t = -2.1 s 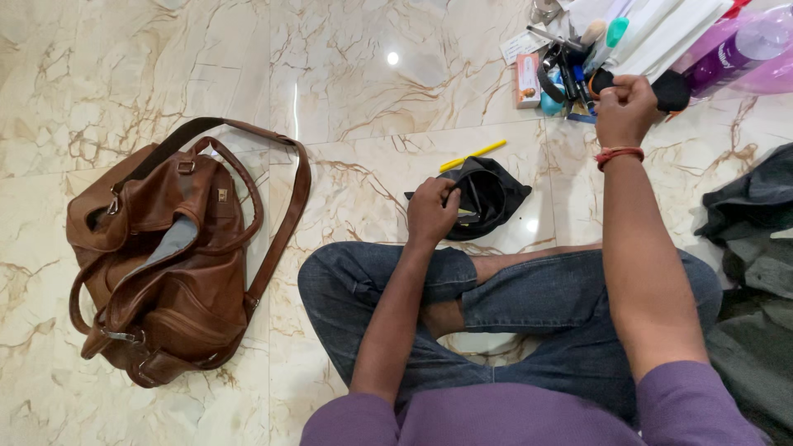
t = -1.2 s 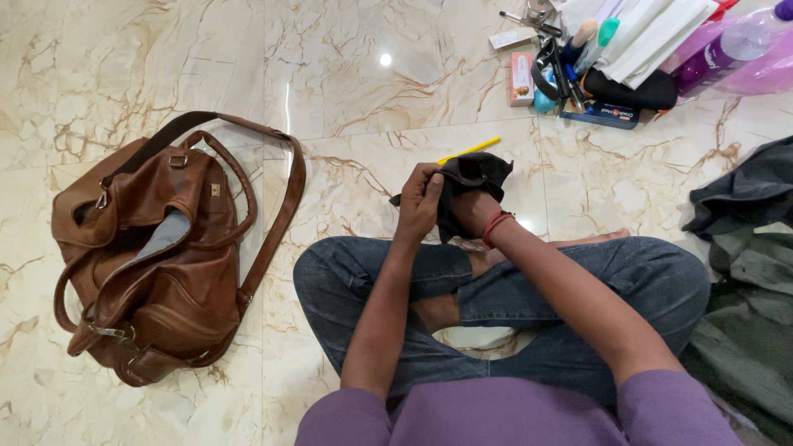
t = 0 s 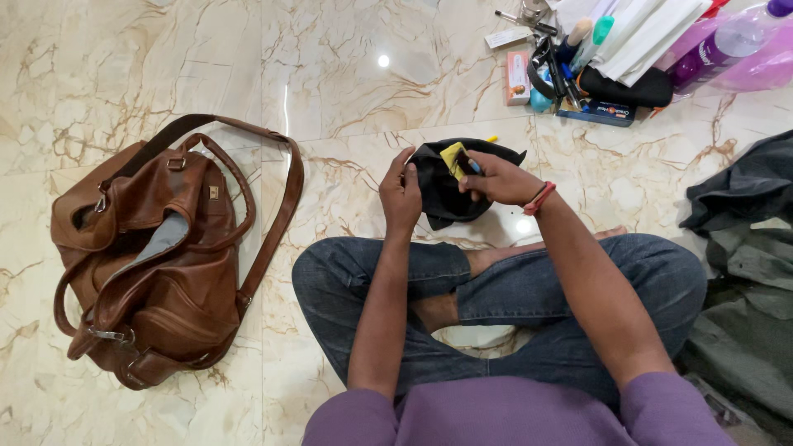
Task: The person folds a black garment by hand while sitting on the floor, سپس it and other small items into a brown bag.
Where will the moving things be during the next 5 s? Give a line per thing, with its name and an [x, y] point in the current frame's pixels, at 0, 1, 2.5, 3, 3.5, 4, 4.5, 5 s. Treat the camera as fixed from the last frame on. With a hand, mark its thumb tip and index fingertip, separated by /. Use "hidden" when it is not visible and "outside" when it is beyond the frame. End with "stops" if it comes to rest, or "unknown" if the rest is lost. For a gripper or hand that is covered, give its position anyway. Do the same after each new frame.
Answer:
black fabric pouch: [456, 186] [466, 200] [465, 202] [467, 201] [465, 202] [468, 197] [469, 191] [472, 190]
yellow paper slip: [454, 159] [443, 182] [447, 185] [444, 183] [443, 187] [437, 183] stops
flat dark metal tool: [463, 161] [455, 161] [468, 153] [479, 146] [460, 161] [450, 176] [500, 133] [550, 67]
blue and grey pen: [475, 166] [477, 165] [558, 218] stops
left hand: [413, 166]/[413, 150] [434, 172]/[433, 175] [449, 174]/[444, 175] [442, 173]/[439, 172] [441, 174]/[438, 173] [434, 173]/[435, 172] stops
right hand: [464, 180]/[458, 174] [458, 173]/[457, 174] [479, 146]/[471, 148] [484, 141]/[475, 141] [468, 158]/[461, 146] [456, 183]/[449, 168] [492, 147]/[499, 130] [552, 86]/[566, 74]

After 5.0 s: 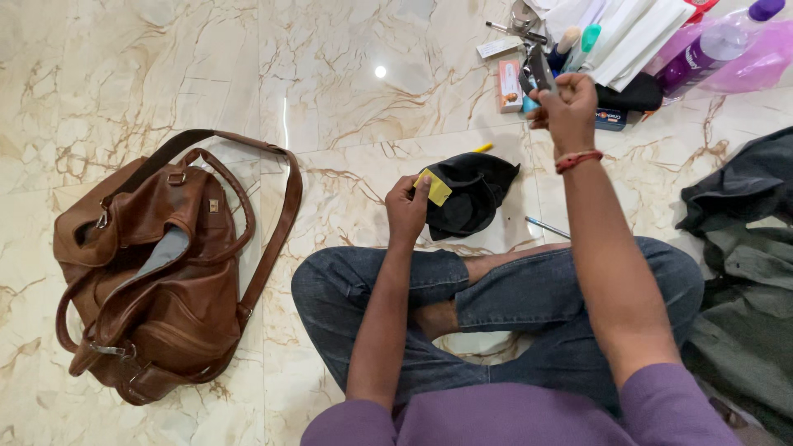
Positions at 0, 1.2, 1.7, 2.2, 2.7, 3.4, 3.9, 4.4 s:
yellow paper slip: [435, 187] [439, 187] [443, 189] [453, 178] [448, 180] [454, 173] [450, 174] [457, 176]
flat dark metal tool: [540, 72] [561, 71] [543, 72] stops
left hand: [428, 177]/[429, 178] [432, 176]/[433, 177] [438, 181]/[438, 182] [438, 183]/[442, 182] [442, 182]/[441, 179] [440, 182]/[442, 185] [437, 183]/[438, 191] [431, 177]/[443, 187]
right hand: [544, 90]/[558, 78] [581, 88]/[586, 67] [480, 157]/[477, 145] [463, 182]/[467, 180] [459, 191]/[455, 186] [465, 176]/[453, 157] [465, 170]/[458, 162] [477, 162]/[463, 165]

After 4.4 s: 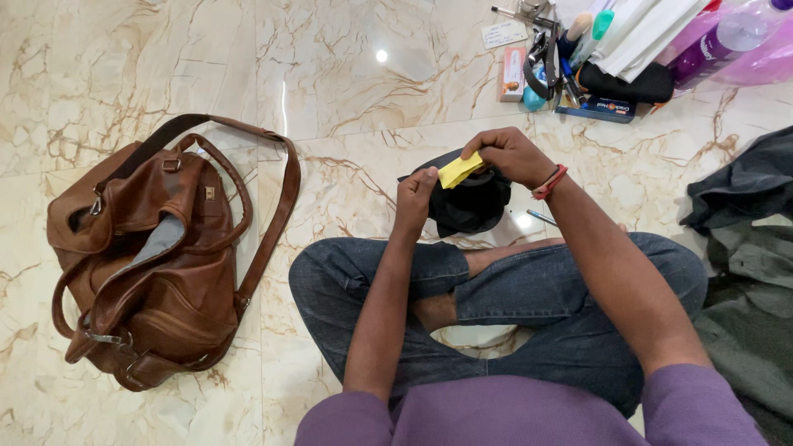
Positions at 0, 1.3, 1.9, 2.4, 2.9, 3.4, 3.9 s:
yellow paper slip: [460, 170] [462, 179] [454, 171] [451, 173] [456, 165] [544, 125] [550, 73]
left hand: [433, 170]/[445, 181] [449, 180]/[455, 185] [449, 179]/[454, 179] [451, 177]/[448, 171] [445, 176]/[445, 175] [446, 177]/[443, 171] [447, 180]/[444, 164]
right hand: [481, 155]/[466, 159] [464, 160]/[455, 154] [464, 159]/[462, 154] [458, 174]/[455, 172] [472, 165]/[473, 158] [556, 119]/[555, 119] [554, 110]/[548, 105]

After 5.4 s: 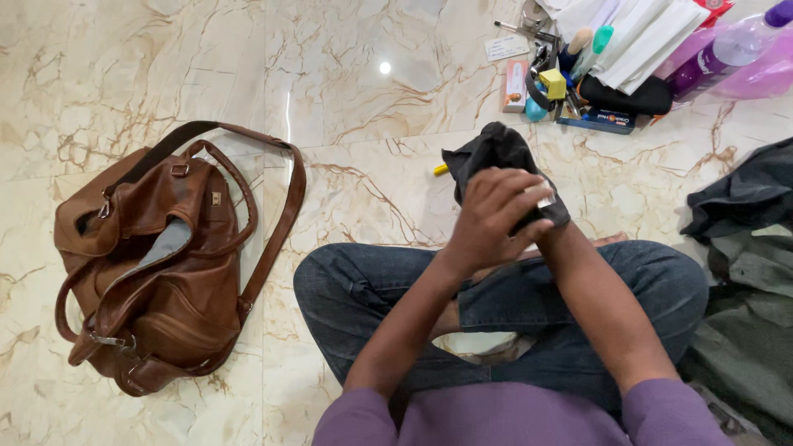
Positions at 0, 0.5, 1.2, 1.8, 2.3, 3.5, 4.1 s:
black fabric pouch: [498, 159] [495, 192] [458, 178] [437, 178] [432, 179] [421, 185] [422, 184]
left hand: [551, 223]/[547, 191] [461, 177]/[461, 168] [416, 157]/[420, 150] [392, 157]/[394, 157] [389, 164]/[389, 157] [369, 165]/[377, 163] [373, 166]/[380, 165]
right hand: [470, 181]/[465, 168] [467, 200]/[464, 188] [448, 206]/[440, 176] [473, 212]/[461, 196] [476, 222]/[468, 206] [546, 140]/[556, 122] [544, 133]/[560, 116]

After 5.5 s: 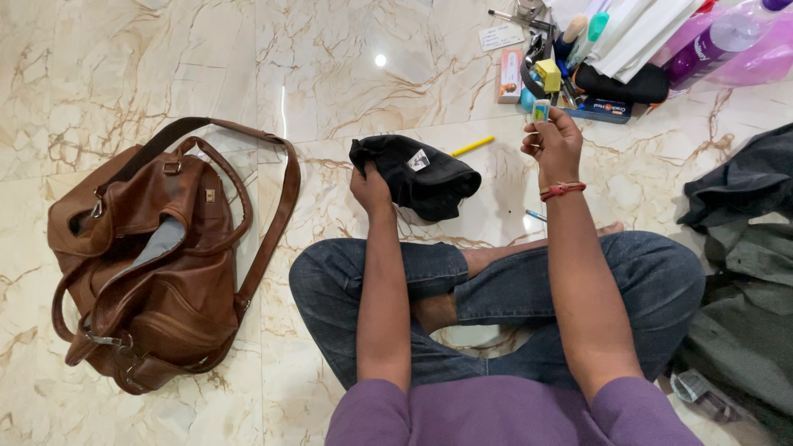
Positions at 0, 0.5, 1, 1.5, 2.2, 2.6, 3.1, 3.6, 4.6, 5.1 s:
black fabric pouch: [419, 176] [418, 177] [409, 176] [395, 172] [397, 172] [400, 171] [399, 171] [406, 167] stops
blue and grey pen: [537, 216] [537, 216] [537, 216] [537, 216] [537, 216] [537, 216] [537, 216] [537, 216] [587, 84] [591, 95]
small green and blue packet: [541, 111] [543, 136] [543, 110] stops
yellow pen: [472, 146] [472, 146] [472, 146] [473, 153] [494, 158] [529, 118] [558, 65] [554, 80] stops
left hand: [367, 158]/[374, 153] [368, 159]/[373, 154] [356, 159]/[364, 156] [347, 163]/[351, 155] [349, 160]/[353, 151] [356, 158]/[359, 150] [358, 157]/[364, 153] [364, 153]/[372, 153] stops
right hand: [540, 120]/[539, 109] [542, 141]/[551, 145] [506, 148]/[507, 133] [476, 178]/[468, 154] [496, 164]/[498, 166] [528, 135]/[532, 123] [552, 99]/[560, 79] [545, 213]/[559, 203] [602, 107]/[610, 105] [592, 109]/[599, 108]

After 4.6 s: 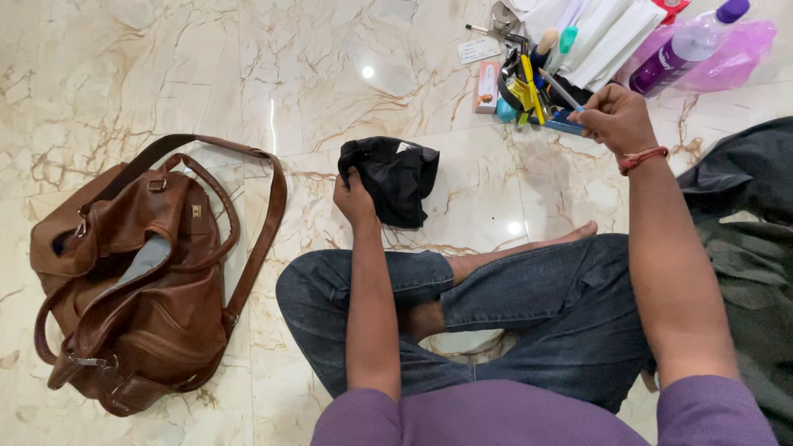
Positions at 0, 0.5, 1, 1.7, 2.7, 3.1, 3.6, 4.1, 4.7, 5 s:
black fabric pouch: [394, 180] [396, 178] [403, 179] [425, 174] [460, 182] [453, 186] [447, 165] [449, 172] [489, 185] [477, 183]
blue and grey pen: [561, 92] [567, 103] [554, 106] [546, 98] stops
left hand: [353, 166]/[361, 165] [355, 165]/[362, 164] [367, 166]/[374, 165] [385, 169]/[394, 158] [438, 182]/[402, 159] [420, 174]/[417, 168] [391, 169]/[387, 159] [416, 173]/[405, 176] [494, 207]/[472, 207] [433, 179]/[421, 182]
right hand: [581, 113]/[589, 112] [572, 115]/[579, 114] [562, 120]/[566, 115] [483, 197]/[484, 143] [484, 162]/[496, 161] [476, 174]/[486, 165] [510, 166]/[503, 146] [496, 165]/[494, 131] [462, 195]/[463, 185] [475, 194]/[478, 183]

